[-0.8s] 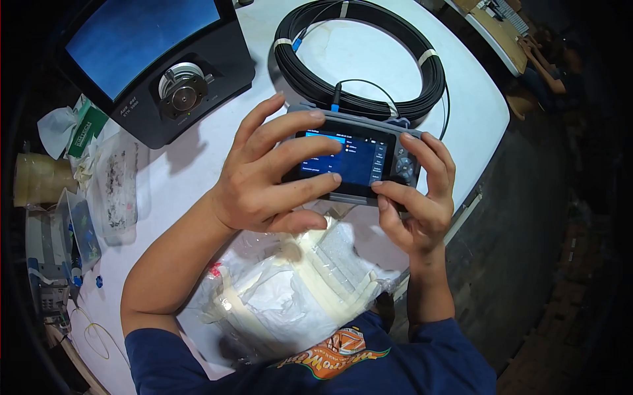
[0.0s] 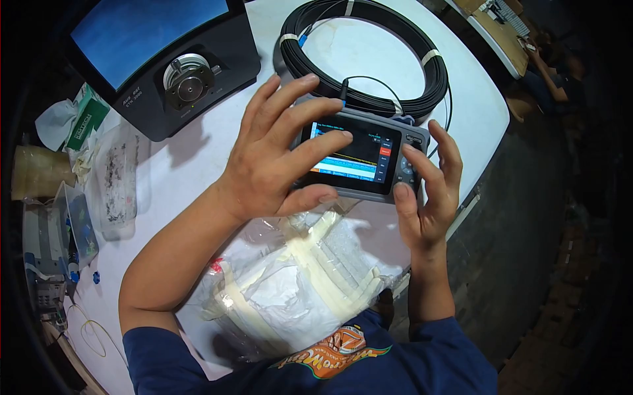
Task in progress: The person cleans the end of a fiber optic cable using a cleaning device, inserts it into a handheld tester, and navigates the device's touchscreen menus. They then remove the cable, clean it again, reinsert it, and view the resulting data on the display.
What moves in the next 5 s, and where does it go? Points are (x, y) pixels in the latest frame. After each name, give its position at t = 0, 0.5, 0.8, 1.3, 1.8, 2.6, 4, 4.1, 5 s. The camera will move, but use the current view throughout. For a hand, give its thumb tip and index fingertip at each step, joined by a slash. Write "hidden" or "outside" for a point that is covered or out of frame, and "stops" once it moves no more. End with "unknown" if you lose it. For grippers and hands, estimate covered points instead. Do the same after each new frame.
left hand: (337, 199)/(338, 137) (322, 166)/(310, 133) (317, 159)/(306, 135) (322, 167)/(315, 137) (335, 194)/(335, 153) (348, 208)/(357, 144) (322, 168)/(321, 100) (319, 168)/(320, 99) (308, 167)/(311, 127)
right hand: (394, 181)/(403, 150) (402, 179)/(410, 153) (401, 177)/(410, 152) (401, 176)/(409, 153) (399, 174)/(407, 151) (400, 174)/(408, 151) (352, 192)/(369, 145) (354, 192)/(371, 145) (390, 198)/(408, 138)

